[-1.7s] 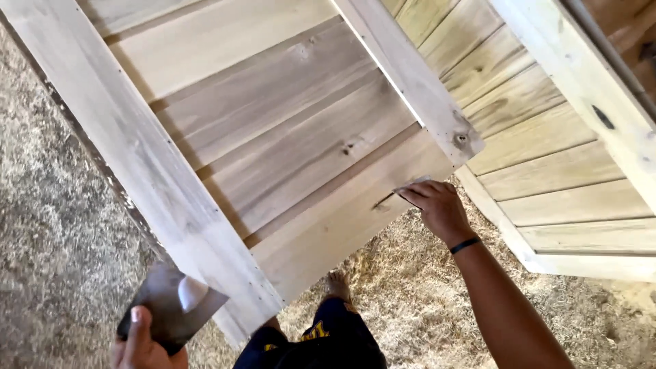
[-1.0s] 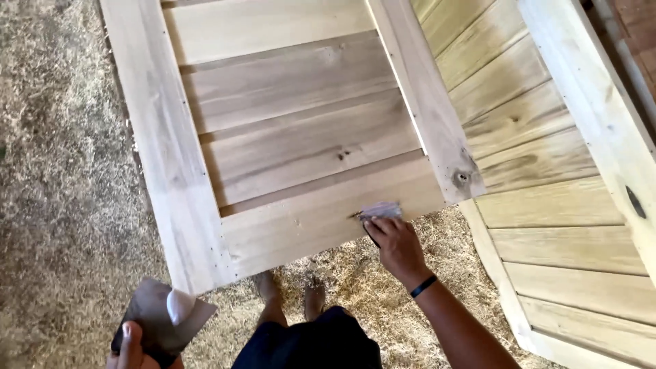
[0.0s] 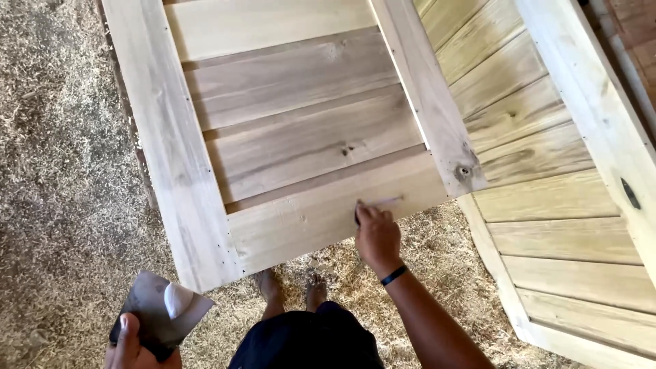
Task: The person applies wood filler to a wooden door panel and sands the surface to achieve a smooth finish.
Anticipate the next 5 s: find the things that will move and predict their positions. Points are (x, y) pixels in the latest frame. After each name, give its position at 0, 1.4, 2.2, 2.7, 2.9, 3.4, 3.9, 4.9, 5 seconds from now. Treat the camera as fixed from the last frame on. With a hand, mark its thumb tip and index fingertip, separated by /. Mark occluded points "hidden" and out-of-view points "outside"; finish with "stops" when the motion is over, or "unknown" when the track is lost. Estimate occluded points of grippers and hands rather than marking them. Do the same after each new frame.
metal scraper with blob of filler: (162, 313) (164, 346) (167, 350) (165, 347) (164, 339) (136, 333) (123, 331) (105, 321) (102, 325)
metal putty scraper with black grip: (359, 211) (364, 205) (414, 213) (391, 208) (370, 217) (362, 209) (303, 218) (231, 230) (227, 228)
left hand: (131, 317)/(132, 301) (125, 355)/(145, 335) (127, 357)/(149, 337) (144, 357)/(153, 341) (123, 350)/(141, 336) (95, 343)/(114, 326) (81, 344)/(103, 331) (66, 332)/(88, 318) (62, 337)/(86, 321)
right hand: (365, 225)/(365, 205) (379, 219)/(358, 215) (432, 221)/(408, 210) (397, 221)/(390, 205) (376, 231)/(370, 212) (367, 219)/(360, 202) (314, 226)/(302, 214) (245, 232)/(228, 223) (242, 233)/(225, 220)

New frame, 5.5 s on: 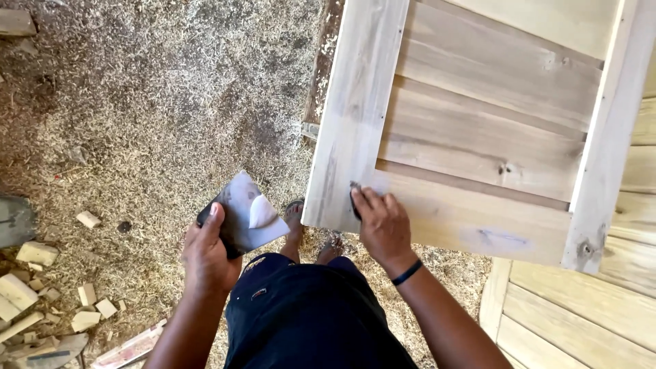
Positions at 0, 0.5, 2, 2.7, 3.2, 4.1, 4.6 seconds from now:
metal scraper with blob of filler: (243, 214) (233, 229) (221, 222) (266, 215) (415, 241) (392, 262) (514, 240)
metal putty scraper with black grip: (356, 199) (368, 239) (336, 218) (365, 248) (525, 193) (488, 162) (648, 255)
left hand: (213, 206)/(228, 199) (203, 225)/(217, 216) (187, 215)/(202, 206) (237, 206)/(248, 196) (399, 231)/(400, 217) (372, 256)/(375, 243) (507, 231)/(500, 230)
right hand: (367, 206)/(358, 190) (370, 253)/(353, 234) (351, 218)/(343, 196) (381, 254)/(363, 242) (534, 198)/(524, 183) (486, 173)/(489, 159) (641, 258)/(645, 241)

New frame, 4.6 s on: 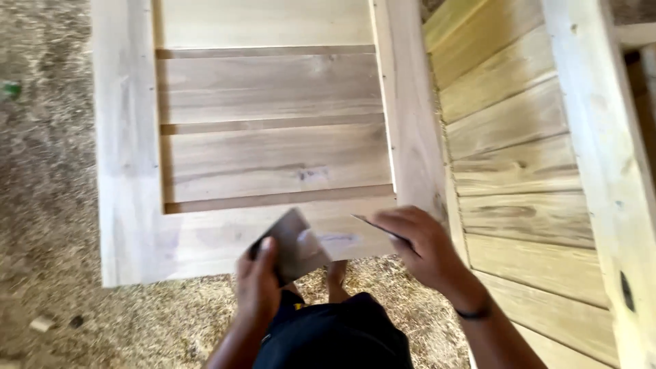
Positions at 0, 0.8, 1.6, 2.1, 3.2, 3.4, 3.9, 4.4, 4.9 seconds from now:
metal scraper with blob of filler: (291, 246) (315, 232) (291, 246) (265, 262) (269, 260) (271, 261) (275, 254) (280, 263) (261, 312)
metal putty scraper with black grip: (382, 229) (431, 226) (401, 239) (400, 205) (432, 236) (432, 229) (433, 224) (387, 261) (437, 194)
left hand: (267, 241)/(282, 239) (297, 230)/(310, 227) (268, 243)/(283, 237) (241, 260)/(256, 259) (245, 259)/(256, 250) (248, 258)/(259, 250) (251, 250)/(263, 246) (253, 262)/(263, 253) (233, 321)/(245, 309)
right hand: (385, 233)/(366, 216) (439, 244)/(423, 230) (411, 240)/(401, 227) (414, 211)/(394, 200) (431, 252)/(412, 246) (439, 247)/(419, 233) (438, 236)/(431, 218) (401, 267)/(388, 254) (447, 205)/(430, 201)

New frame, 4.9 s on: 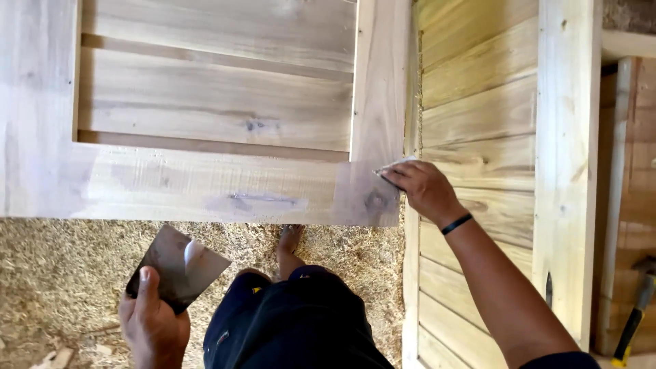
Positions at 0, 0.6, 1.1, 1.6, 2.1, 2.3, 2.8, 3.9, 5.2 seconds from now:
metal scraper with blob of filler: (179, 268) (212, 333) (260, 342) (577, 202) (524, 144) (444, 159) (419, 152) (386, 252) (381, 256)
metal putty scraper with black grip: (393, 170) (391, 162) (408, 216) (459, 177) (504, 120) (501, 127) (466, 74) (364, 99) (366, 14)
left hand: (142, 273)/(160, 262) (182, 344)/(198, 326) (235, 357)/(246, 338) (571, 246)/(571, 214) (525, 172)/(533, 146) (439, 158)/(432, 144) (391, 158)/(394, 142) (383, 275)/(373, 261) (377, 278)/(367, 266)
right hand: (401, 183)/(384, 176) (403, 162)/(387, 161) (417, 210)/(401, 214) (499, 184)/(470, 182) (522, 111)/(497, 91) (524, 135)/(523, 118) (496, 93)/(480, 97) (385, 102)/(362, 115) (380, 15)/(361, 29)

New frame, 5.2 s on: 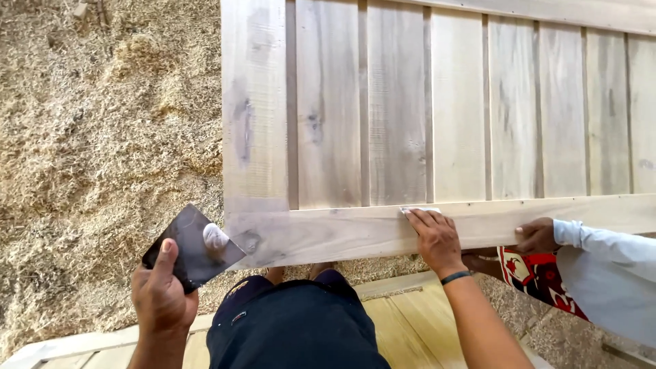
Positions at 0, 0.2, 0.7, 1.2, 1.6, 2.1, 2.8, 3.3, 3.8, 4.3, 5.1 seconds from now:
metal scraper with blob of filler: (194, 247) (201, 246) (194, 244) (258, 245) (328, 233) (358, 224) (368, 229) (361, 237) (370, 240) (438, 235) (463, 248)
metal putty scraper with black grip: (419, 214) (418, 213) (415, 222) (383, 214) (489, 207) (485, 219) (530, 203) (530, 208) (528, 211) (538, 204) (534, 216)
left hand: (167, 243)/(181, 234) (173, 240)/(188, 231) (166, 238)/(180, 229) (234, 243)/(241, 231) (308, 228)/(309, 218) (341, 218)/(344, 210) (354, 220)/(354, 211) (347, 229)/(346, 222) (355, 228)/(355, 221) (429, 231)/(423, 223) (453, 244)/(447, 234)
right hand: (421, 227)/(407, 212) (418, 229)/(404, 210) (419, 236)/(405, 219) (389, 226)/(383, 214) (491, 222)/(473, 207) (487, 229)/(471, 212) (536, 213)/(521, 202) (533, 230)/(520, 210) (529, 214)/(525, 203) (537, 219)/(523, 203) (539, 225)/(522, 213)

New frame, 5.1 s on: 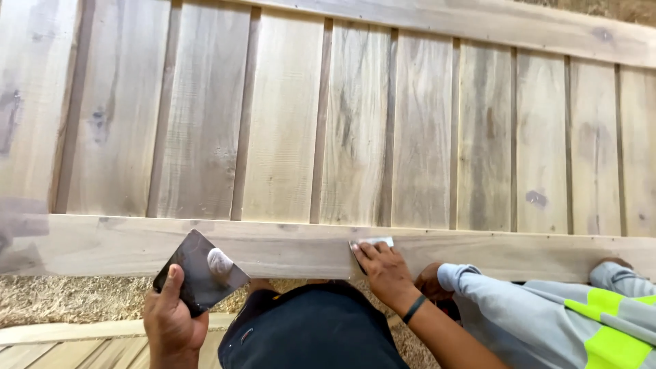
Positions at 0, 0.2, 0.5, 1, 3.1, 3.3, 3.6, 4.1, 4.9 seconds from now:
metal scraper with blob of filler: (201, 273) (202, 269) (214, 267) (242, 255) (262, 304) (260, 290) (268, 274) (155, 217) outside
metal putty scraper with black grip: (370, 248) (397, 242) (433, 240) (440, 240) (364, 318) (260, 329) (339, 311) (264, 243) (234, 162)
left hand: (172, 266)/(187, 254) (174, 264)/(190, 254) (187, 259)/(203, 251) (214, 247)/(229, 239) (254, 304)/(265, 297) (254, 266)/(269, 274) (254, 248)/(271, 256) (116, 220)/(143, 213) outside
right hand: (372, 260)/(359, 243) (410, 252)/(398, 241) (439, 257)/(426, 236) (440, 256)/(426, 235) (352, 343)/(353, 340) (251, 350)/(239, 348) (332, 339)/(320, 317) (284, 246)/(263, 241) (246, 161)/(232, 160)

